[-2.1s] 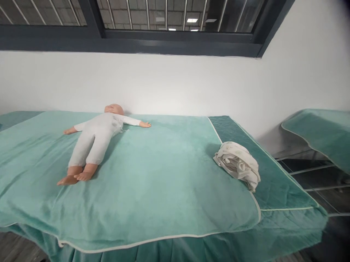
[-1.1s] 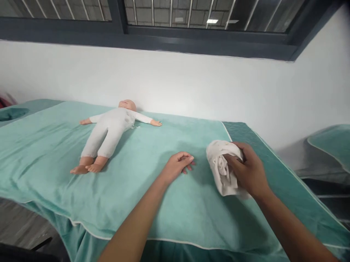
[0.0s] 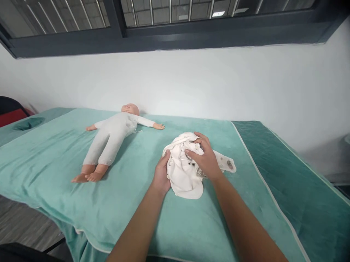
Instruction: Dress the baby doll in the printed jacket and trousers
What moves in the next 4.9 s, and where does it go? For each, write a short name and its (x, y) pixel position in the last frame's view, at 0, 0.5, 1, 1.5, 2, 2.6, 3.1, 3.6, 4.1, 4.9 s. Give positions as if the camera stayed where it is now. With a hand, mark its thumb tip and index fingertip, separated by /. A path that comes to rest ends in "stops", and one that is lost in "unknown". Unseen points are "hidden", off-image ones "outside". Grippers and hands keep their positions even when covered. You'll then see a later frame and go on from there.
printed baby jacket: (185, 173) (174, 163) (176, 166) (181, 168) (184, 169) (184, 183) hidden hidden hidden hidden
printed baby trousers: (191, 151) (186, 164) (179, 179) (251, 190) (252, 171) (263, 177) (295, 233) (262, 170) (269, 184) (291, 208)
left hand: (171, 150)/(180, 145) (157, 149)/(170, 145) (164, 150)/(175, 147) (161, 149)/(172, 145) (162, 148)/(172, 145) (167, 142)/(166, 139) (148, 150)/(156, 132) (141, 168)/(158, 162) (143, 170)/(161, 158) (135, 153)/(152, 140)

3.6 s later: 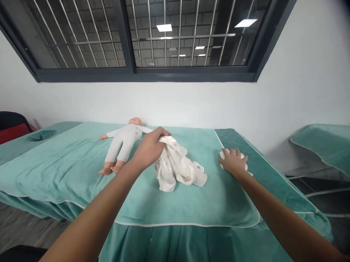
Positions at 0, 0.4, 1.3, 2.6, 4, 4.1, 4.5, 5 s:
printed baby jacket: (176, 164) (175, 162) (181, 152) (181, 172) (181, 155) stops
printed baby trousers: (232, 158) (238, 167) (243, 170) stops
left hand: (163, 142)/(170, 139) (164, 144)/(171, 138) (161, 136)/(166, 132) (170, 154)/(171, 152) (174, 150)/(168, 145) (174, 151)/(168, 145) (173, 157)/(169, 151) (166, 155)/(165, 149)
right hand: (221, 157)/(222, 151) (239, 171)/(231, 162) (206, 132)/(195, 129) (187, 155)/(190, 151) (184, 149)/(189, 144) (185, 151)/(189, 146) (185, 159)/(189, 152) (194, 173)/(194, 162)

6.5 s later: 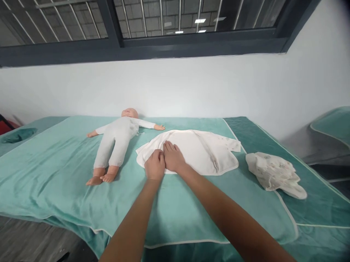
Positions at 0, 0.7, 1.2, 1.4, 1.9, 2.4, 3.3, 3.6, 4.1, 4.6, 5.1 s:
baby doll: (120, 131) (120, 131) (120, 131) (120, 131) (120, 131) (120, 131) (117, 135) (116, 131) (181, 131) (189, 143) (188, 145)
printed baby jacket: (189, 151) (184, 152) (186, 152) (185, 152) (186, 152) (181, 158) (181, 158) (181, 158) (181, 158) (181, 158) (149, 159)
left hand: (160, 155)/(162, 153) (158, 156)/(162, 154) (158, 155)/(162, 153) (157, 156)/(161, 153) (161, 155)/(163, 151) (158, 155)/(160, 153) (105, 137)/(110, 138) (108, 128)/(117, 134) (170, 128)/(174, 128) (176, 140)/(178, 144) (169, 144)/(170, 145)
right hand: (163, 154)/(164, 143) (187, 141)/(194, 135) (199, 136)/(202, 130) (201, 141)/(203, 135) (201, 142)/(203, 135) (202, 147)/(205, 139) (131, 120)/(136, 120) unknown

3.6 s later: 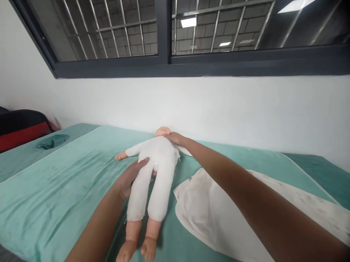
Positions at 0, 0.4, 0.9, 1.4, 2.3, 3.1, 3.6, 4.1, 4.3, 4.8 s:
baby doll: (159, 159) (273, 185) (264, 195) (259, 198) (271, 203) (263, 201) (279, 208) (265, 196) (267, 196) (270, 199)
printed baby jacket: (230, 213) (230, 213) (230, 213) (188, 199) (207, 204) (212, 210) (214, 203) (214, 204) (219, 205) (240, 198)
left hand: (152, 157)/(157, 162) (293, 200)/(267, 182) (260, 198)/(250, 198) (228, 190)/(225, 188) (198, 175)/(196, 175) (219, 180)/(220, 183) (205, 176)/(200, 175) (218, 177)/(217, 179) (231, 167)/(231, 170) (283, 175)/(280, 179)

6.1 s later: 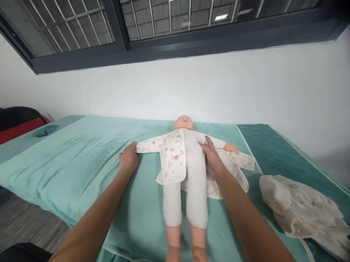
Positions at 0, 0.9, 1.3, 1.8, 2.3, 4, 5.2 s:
baby doll: (185, 155) (182, 153) (180, 151) (180, 151) (181, 154) (178, 151) (176, 155)
printed baby jacket: (173, 156) (170, 153) (169, 152) (169, 159) (206, 168) (206, 159) (175, 153)
left hand: (133, 153)/(135, 142) (159, 182)/(158, 165) (157, 179)/(158, 168) (173, 139)/(175, 138) (185, 130)/(190, 128) (208, 140)/(210, 137) (151, 166)/(153, 161)
right hand: (199, 142)/(206, 135) (197, 143)/(203, 136) (194, 143)/(202, 136) (195, 146)/(202, 137) (219, 140)/(218, 138) (214, 145)/(208, 131) (200, 160)/(200, 165)

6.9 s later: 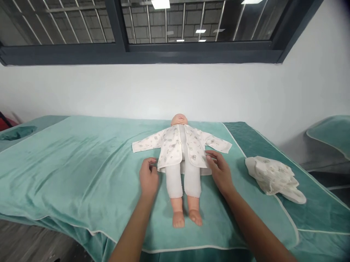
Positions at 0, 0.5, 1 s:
left hand: (153, 169)/(156, 162) (156, 157)/(158, 155) (158, 149)/(160, 149)
right hand: (208, 156)/(206, 151) (186, 130)/(188, 132) (183, 131)/(180, 129)

